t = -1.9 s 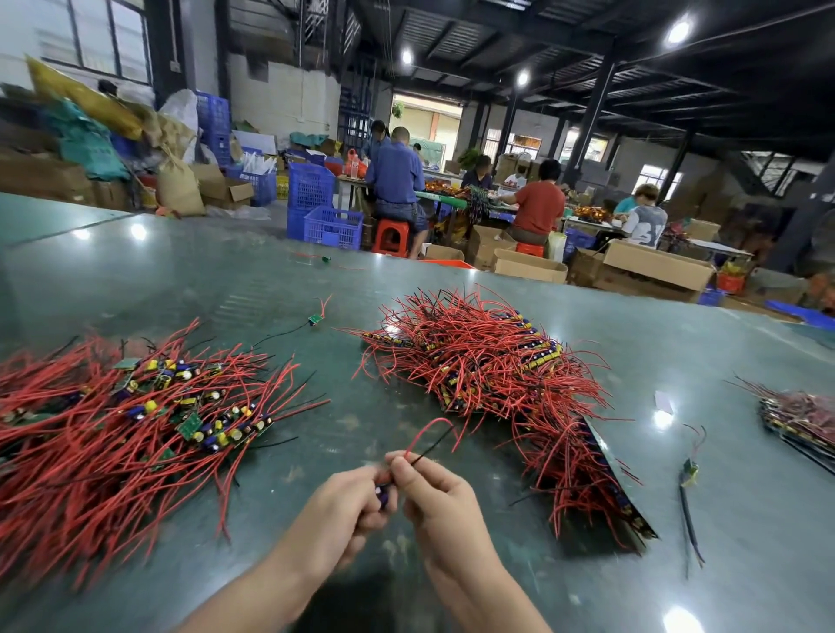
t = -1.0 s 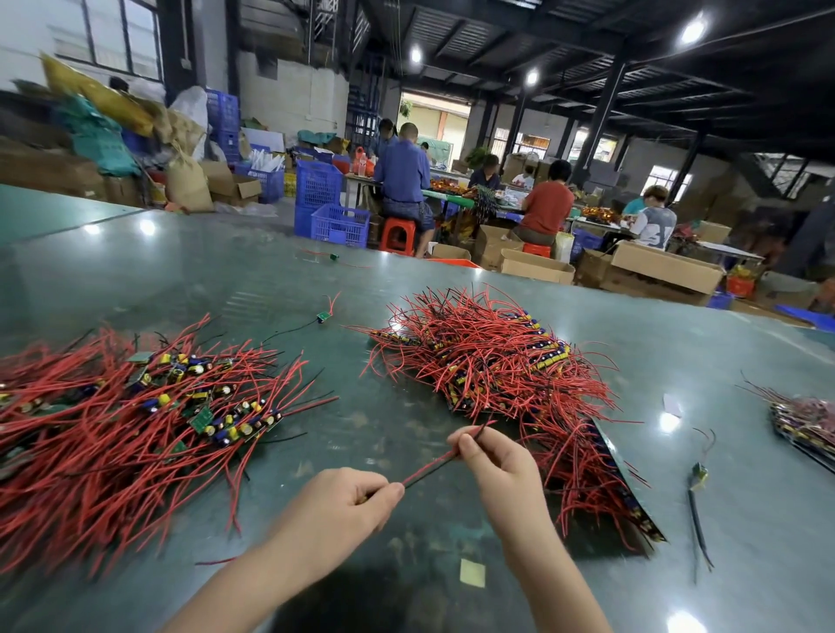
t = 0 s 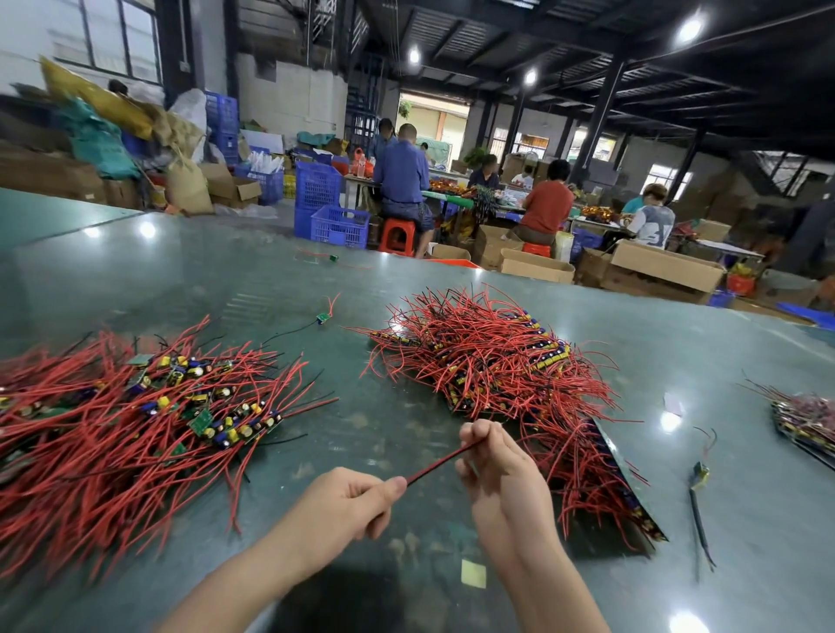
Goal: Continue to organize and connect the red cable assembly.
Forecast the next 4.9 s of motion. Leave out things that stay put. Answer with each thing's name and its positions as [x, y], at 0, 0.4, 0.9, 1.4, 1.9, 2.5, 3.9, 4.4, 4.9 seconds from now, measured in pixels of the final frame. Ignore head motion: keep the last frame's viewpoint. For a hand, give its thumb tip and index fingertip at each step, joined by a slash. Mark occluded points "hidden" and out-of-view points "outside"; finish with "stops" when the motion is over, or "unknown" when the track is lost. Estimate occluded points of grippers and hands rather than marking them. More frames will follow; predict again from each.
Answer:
small circuit module with red wires: [385, 491] [386, 490] [382, 480] [357, 480] [349, 476] [393, 468] [394, 474] [408, 482] [413, 465]
left hand: [403, 476]/[376, 535] [400, 477]/[383, 527] [410, 460]/[384, 517] [388, 464]/[369, 500] [380, 458]/[359, 499] [397, 475]/[391, 490] [397, 466]/[395, 493] [388, 484]/[401, 496] [372, 462]/[347, 502]
right hand: [482, 426]/[474, 433] [459, 421]/[423, 418] [445, 430]/[423, 459] [454, 434]/[435, 447] [458, 432]/[440, 443] [407, 452]/[400, 455] [476, 424]/[472, 427] [524, 415]/[512, 409] [535, 425]/[521, 413]

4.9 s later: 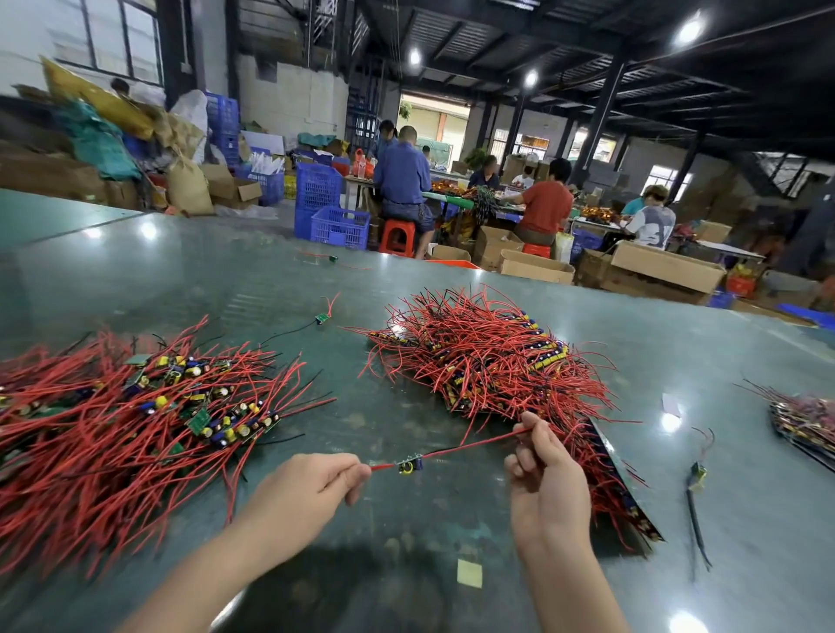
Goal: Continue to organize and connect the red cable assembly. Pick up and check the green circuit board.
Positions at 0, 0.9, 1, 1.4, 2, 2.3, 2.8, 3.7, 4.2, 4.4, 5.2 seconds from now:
small circuit module with red wires: [410, 465] [450, 441] [447, 440] [425, 430] [386, 463] [404, 456] hidden hidden hidden hidden hidden
small circuit module with black cable: [695, 478] [695, 478] [695, 478] [695, 478] [695, 478] [695, 478] [693, 478] [690, 478] [652, 466] stops
green circuit board panel with red wires: [611, 476] [611, 476] [611, 476] [611, 476] [611, 476] [611, 476] [611, 476] [611, 476] [611, 476] [609, 477] [625, 409]
left hand: [368, 461]/[344, 501] [317, 430]/[301, 449] [314, 431]/[296, 448] [290, 421]/[277, 449] [388, 481]/[399, 435] [378, 466]/[366, 467] [227, 394]/[217, 351] [405, 534]/[404, 506] [404, 542]/[402, 514] [406, 545]/[404, 516] [380, 477]/[393, 454]
right hand: [531, 424]/[517, 413] [569, 429]/[559, 416] [570, 428]/[558, 417] [559, 418]/[538, 410] [504, 416]/[491, 407] [523, 409]/[514, 401] [478, 440]/[465, 423] [669, 475]/[679, 475] [679, 485]/[680, 474] [583, 437]/[604, 444] [617, 364]/[634, 384]

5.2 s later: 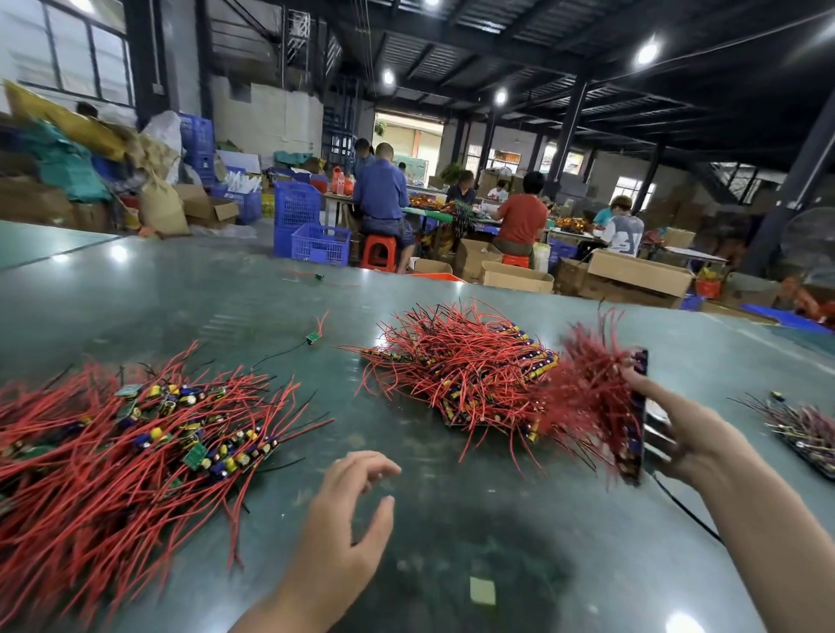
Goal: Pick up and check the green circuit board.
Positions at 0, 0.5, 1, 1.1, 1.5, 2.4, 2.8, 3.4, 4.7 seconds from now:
green circuit board panel with red wires: [626, 415] [404, 465] [398, 480] [398, 481] [391, 487] [393, 492] [390, 481] [373, 472] [424, 442]
green circuit board section with red wires: hidden hidden hidden hidden hidden hidden hidden [485, 464] [471, 384]
left hand: [391, 497]/[403, 473] [380, 466]/[375, 430] [383, 458]/[374, 446] [407, 483]/[368, 452] [394, 498]/[351, 469] [395, 501]/[353, 481] [396, 492]/[344, 467] [388, 477]/[348, 447] [419, 473]/[414, 447]
right hand: [613, 371]/[628, 389] [419, 417]/[444, 429] [413, 461]/[440, 422] [409, 469]/[434, 427] [402, 484]/[423, 456] [407, 485]/[422, 465] [403, 477]/[431, 437] [447, 455]/[463, 437] [473, 447]/[486, 427]

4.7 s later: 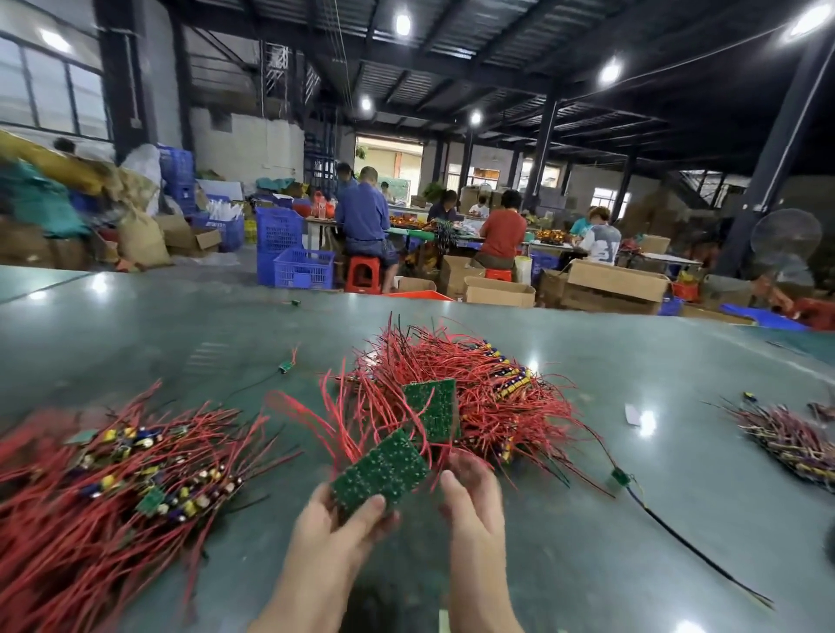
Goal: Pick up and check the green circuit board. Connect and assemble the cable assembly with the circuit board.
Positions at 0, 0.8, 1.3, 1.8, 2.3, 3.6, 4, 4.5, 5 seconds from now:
green circuit board panel with red wires: [380, 474] [363, 511] [361, 522] [364, 522] [351, 517] [367, 477] stops
left hand: [381, 505]/[374, 478] [373, 534]/[358, 492] [377, 527]/[367, 489] [373, 546]/[360, 494] [370, 529]/[353, 503] [352, 520]/[362, 493] [365, 531]/[366, 504] [366, 521]/[360, 495] [369, 530]/[368, 505]
right hand: [435, 474]/[445, 452] [384, 518]/[391, 486] [384, 525]/[378, 502] [389, 528]/[383, 509] [377, 519]/[376, 504] [381, 511]/[380, 486] [380, 521]/[371, 490] [377, 520]/[379, 503] [376, 521]/[366, 511]

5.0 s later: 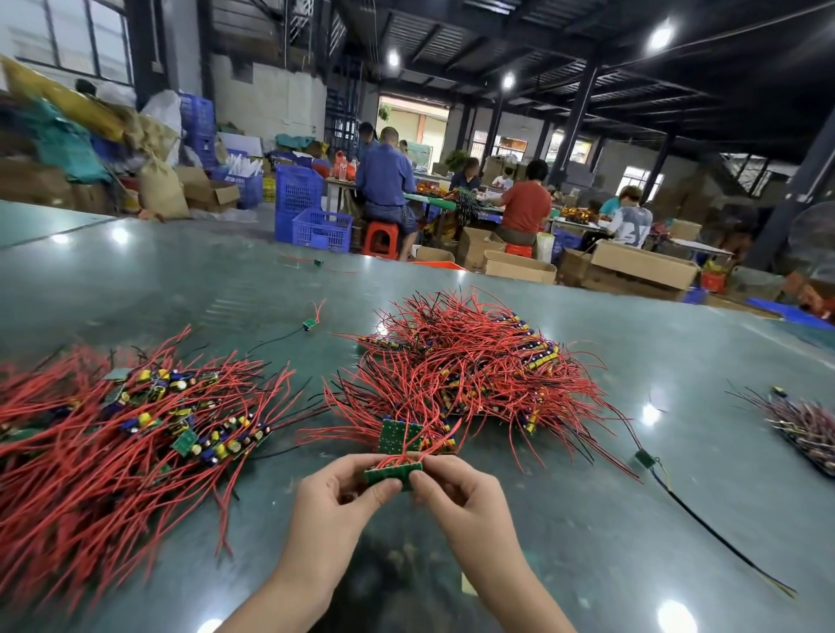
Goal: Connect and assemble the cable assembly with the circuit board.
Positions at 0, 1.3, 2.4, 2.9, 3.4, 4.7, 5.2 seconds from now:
narrow circuit board strip with red wires: [393, 474] [386, 453] [406, 467] [406, 480] [444, 468] [404, 524] [404, 508]
left hand: [399, 487]/[399, 463] [379, 462]/[375, 452] [402, 478]/[399, 461] [405, 484]/[406, 492] [408, 496]/[408, 438] [413, 483]/[423, 515] [403, 472]/[421, 493]
right hand: [406, 479]/[397, 468] [418, 466]/[423, 446] [394, 473]/[404, 451] [423, 475]/[418, 471] [465, 444]/[469, 424] [474, 449]/[449, 449] [408, 473]/[405, 468]

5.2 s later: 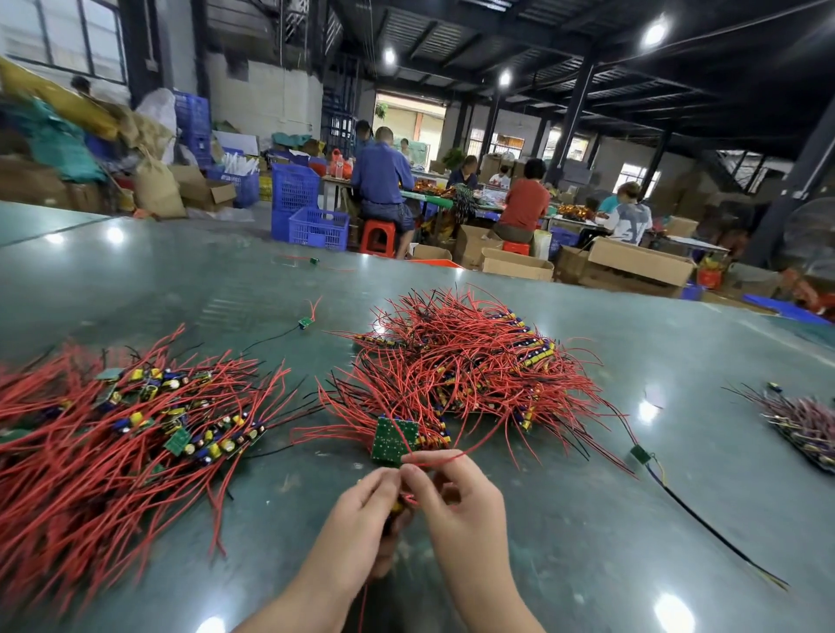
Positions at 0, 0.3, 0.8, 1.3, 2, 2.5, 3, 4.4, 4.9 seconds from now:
narrow circuit board strip with red wires: [399, 505] [403, 501] [400, 526] [399, 520] [399, 514] [405, 514] [394, 519] [372, 508] [378, 504]
left hand: [398, 469]/[416, 490] [406, 483]/[425, 515] [426, 483]/[424, 538] [423, 479]/[426, 519] [416, 481]/[411, 530] [416, 488]/[425, 503] [404, 496]/[405, 511] [411, 481]/[400, 493] [422, 486]/[411, 508]
right hand: [403, 470]/[399, 465] [417, 463]/[393, 462] [435, 454]/[419, 427] [443, 448]/[430, 445] [474, 433]/[461, 428] [501, 425]/[490, 417] [424, 458]/[413, 466] [463, 437]/[446, 449] [506, 423]/[480, 434]

